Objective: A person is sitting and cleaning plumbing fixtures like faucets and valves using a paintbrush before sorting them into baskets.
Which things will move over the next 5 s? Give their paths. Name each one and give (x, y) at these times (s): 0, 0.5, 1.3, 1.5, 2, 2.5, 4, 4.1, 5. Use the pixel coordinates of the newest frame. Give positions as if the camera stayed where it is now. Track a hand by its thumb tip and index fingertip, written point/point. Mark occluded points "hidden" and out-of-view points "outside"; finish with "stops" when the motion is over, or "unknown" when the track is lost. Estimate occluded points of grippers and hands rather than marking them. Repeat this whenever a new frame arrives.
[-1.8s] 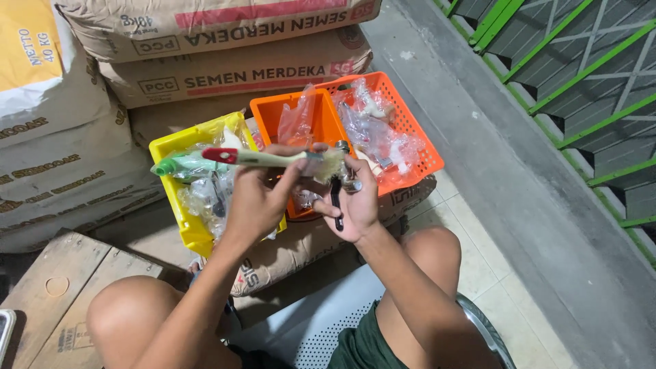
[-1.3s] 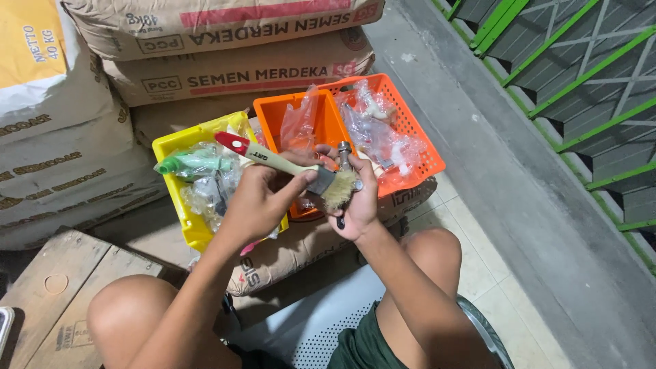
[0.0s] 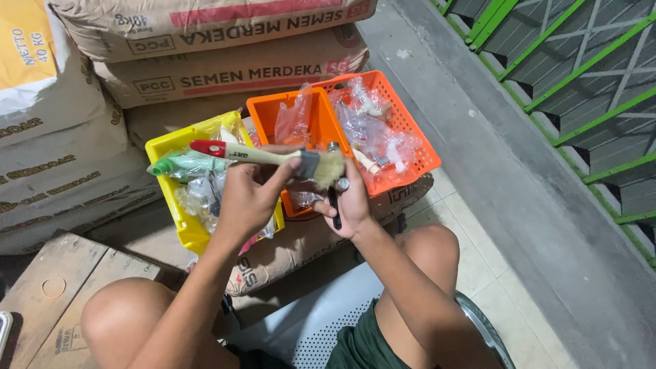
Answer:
cream paintbrush with red tip: (269, 158) (261, 152) (279, 165) (280, 165) (239, 148) (231, 143) (256, 170) (241, 160) (233, 154)
metal faucet with black lever: (336, 187) (337, 185) (347, 184) (345, 184) (336, 176) (319, 195) (326, 170) (327, 170) (328, 175)
left hand: (298, 163)/(303, 149) (291, 159)/(293, 144) (306, 174)/(309, 163) (307, 171)/(311, 160) (271, 152)/(274, 134) (263, 152)/(264, 145) (286, 163)/(291, 152) (271, 150)/(274, 140) (269, 155)/(269, 139)
right hand: (334, 153)/(313, 156) (334, 149)/(308, 156) (345, 148)/(312, 146) (344, 151)/(310, 146) (345, 148)/(326, 147) (294, 206)/(311, 197) (339, 150)/(323, 161) (339, 150)/(324, 160) (341, 152)/(327, 166)

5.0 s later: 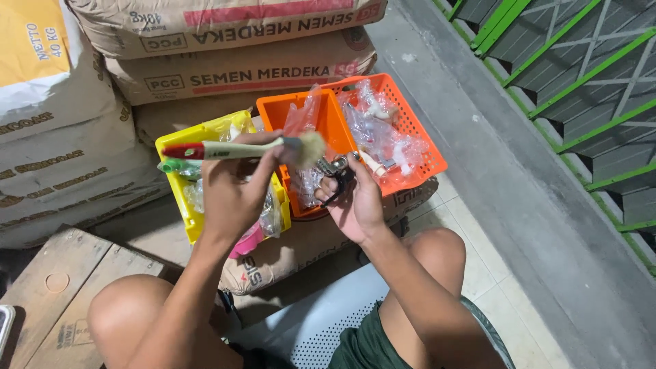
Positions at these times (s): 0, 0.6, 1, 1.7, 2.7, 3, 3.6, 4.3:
cream paintbrush with red tip: (246, 151) (269, 166) (267, 162) (229, 135) (228, 158) (235, 202) (263, 209) (287, 229)
metal faucet with black lever: (337, 174) (352, 182) (350, 183) (316, 193) (344, 172) (357, 179) (374, 284) (356, 281)
left hand: (282, 152)/(281, 136) (298, 176)/(302, 154) (290, 174)/(294, 166) (259, 138)/(264, 127) (246, 164)/(261, 159) (231, 217)/(238, 233) (263, 233)/(262, 259) (295, 254)/(294, 286)
right hand: (351, 151)/(336, 165) (356, 154)/(343, 160) (346, 150)/(335, 154) (301, 204)/(303, 207) (339, 159)/(325, 162) (344, 180)/(339, 184) (349, 289)/(357, 263) (320, 314)/(310, 308)

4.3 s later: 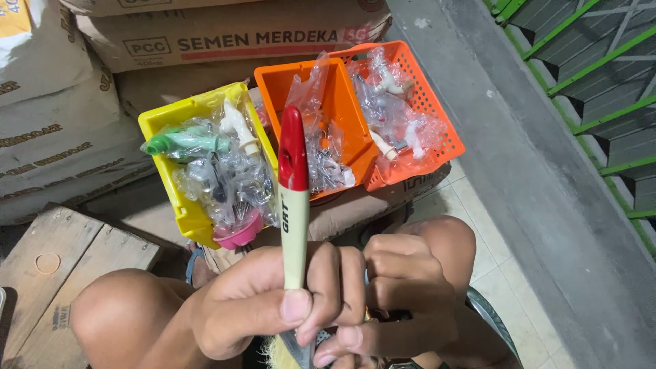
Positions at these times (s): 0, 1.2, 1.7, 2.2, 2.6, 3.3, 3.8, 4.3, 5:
cream paintbrush with red tip: (294, 261) (264, 218) (257, 176) (251, 156) (236, 146) (238, 136) (296, 150) (288, 163) (480, 113)
metal faucet with black lever: (377, 314) (377, 249) (359, 176) (350, 173) (335, 183) (359, 164) (313, 171) (305, 160) (290, 184)
left hand: (306, 305)/(304, 338) (262, 251)/(319, 279) (303, 174)/(301, 148) (291, 164)/(294, 143) (277, 148)/(281, 131) (270, 137)/(271, 123) (312, 147)/(312, 153) (318, 162)/(330, 178) (288, 149)/(297, 188)
right hand: (333, 357)/(320, 345) (382, 281)/(353, 225) (359, 155)/(352, 166) (355, 160)/(341, 166) (343, 171)/(328, 172) (370, 151)/(351, 137) (403, 144)/(314, 152) (316, 198)/(321, 172) (429, 167)/(425, 151)

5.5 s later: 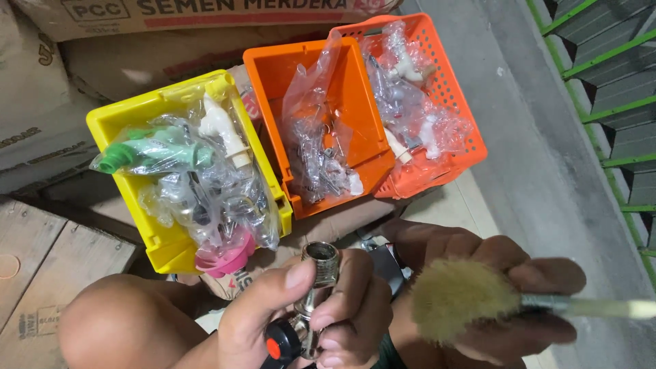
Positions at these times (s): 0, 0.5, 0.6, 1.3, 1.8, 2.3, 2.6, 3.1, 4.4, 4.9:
cream paintbrush with red tip: (589, 306) (428, 280) (410, 280) (375, 236) (390, 201) (411, 114) (385, 155) (372, 203) (386, 183) (388, 175)
metal faucet with black lever: (304, 313) (308, 240) (296, 216) (278, 180) (282, 172) (291, 121) (273, 125) (276, 153) (269, 162) (278, 165)
left hand: (312, 270)/(320, 322) (295, 182)/(346, 219) (287, 170)/(323, 188) (287, 159)/(306, 171) (287, 148)/(307, 163) (294, 79)/(309, 122) (285, 84)/(315, 122) (272, 121)/(319, 137) (271, 129)/(312, 145) (279, 144)/(309, 137)
right hand: (530, 325)/(497, 288) (383, 271)/(369, 231) (368, 282)/(341, 240) (329, 220)/(309, 201) (344, 191)/(334, 167) (373, 110)/(362, 126) (347, 165)/(339, 176) (332, 205)/(309, 185) (343, 185)/(327, 169) (355, 168)/(331, 167)

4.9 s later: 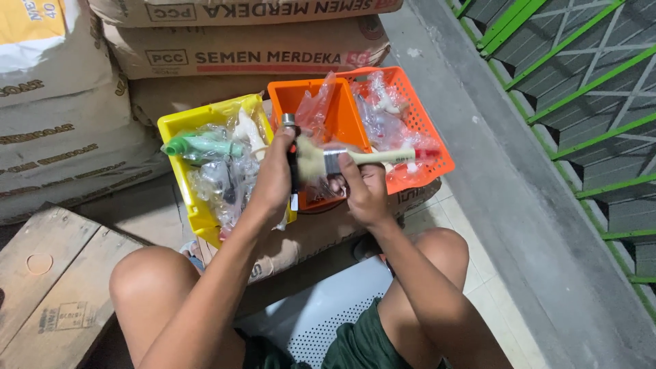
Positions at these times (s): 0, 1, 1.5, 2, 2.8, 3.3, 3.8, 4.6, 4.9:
cream paintbrush with red tip: (367, 158) (389, 165) (389, 159) (389, 156) (388, 154) (372, 164) (355, 172) (389, 157) (385, 162)
metal faucet with black lever: (291, 151) (293, 140) (295, 147) (308, 158) (310, 160) (306, 160) (295, 163) (303, 172) (301, 164)
left hand: (293, 132)/(312, 135) (283, 121)/(299, 125) (278, 122)/(297, 136) (294, 118)/(311, 125) (300, 119)/(309, 122) (307, 118)/(314, 118) (285, 116)/(288, 125) (306, 124)/(321, 149) (303, 122)/(321, 148)
right hand: (344, 152)/(327, 155) (350, 157)/(335, 147) (365, 155)/(352, 145) (368, 143)/(355, 129) (362, 145)/(347, 131) (345, 151)/(339, 127) (327, 163)/(319, 139) (356, 152)/(342, 146) (353, 158)/(334, 148)

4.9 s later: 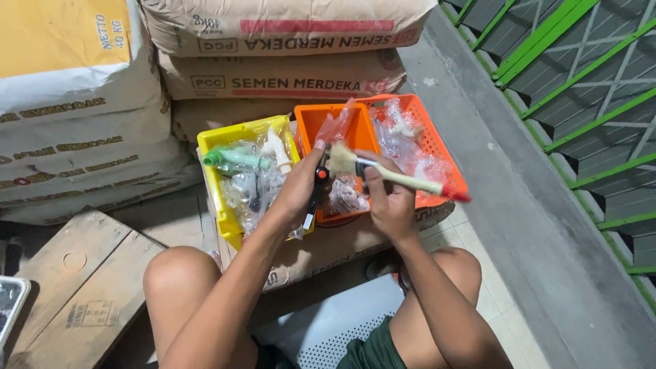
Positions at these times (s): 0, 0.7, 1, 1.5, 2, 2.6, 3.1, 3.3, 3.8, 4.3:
cream paintbrush with red tip: (396, 177) (398, 171) (397, 177) (405, 181) (406, 178) (397, 183) (399, 184) (404, 183) (419, 172) (405, 186)
metal faucet with black lever: (320, 178) (321, 185) (320, 182) (323, 172) (319, 163) (318, 174) (323, 186) (323, 192) (327, 208) (331, 185)
left hand: (323, 141)/(337, 165) (323, 136)/(343, 160) (316, 143)/(338, 158) (314, 151)/(330, 157) (310, 141)/(325, 142) (309, 137)/(324, 145) (322, 138)/(333, 146) (330, 151)/(343, 157) (346, 171)/(354, 192) (331, 159)/(337, 155)
right hand: (366, 173)/(350, 164) (372, 169)/(359, 162) (369, 176)/(356, 166) (374, 175)/(361, 164) (372, 175)/(358, 173) (372, 170)/(365, 151) (368, 172)/(361, 153) (371, 180)/(361, 172) (397, 162)/(379, 153) (376, 177)/(365, 156)

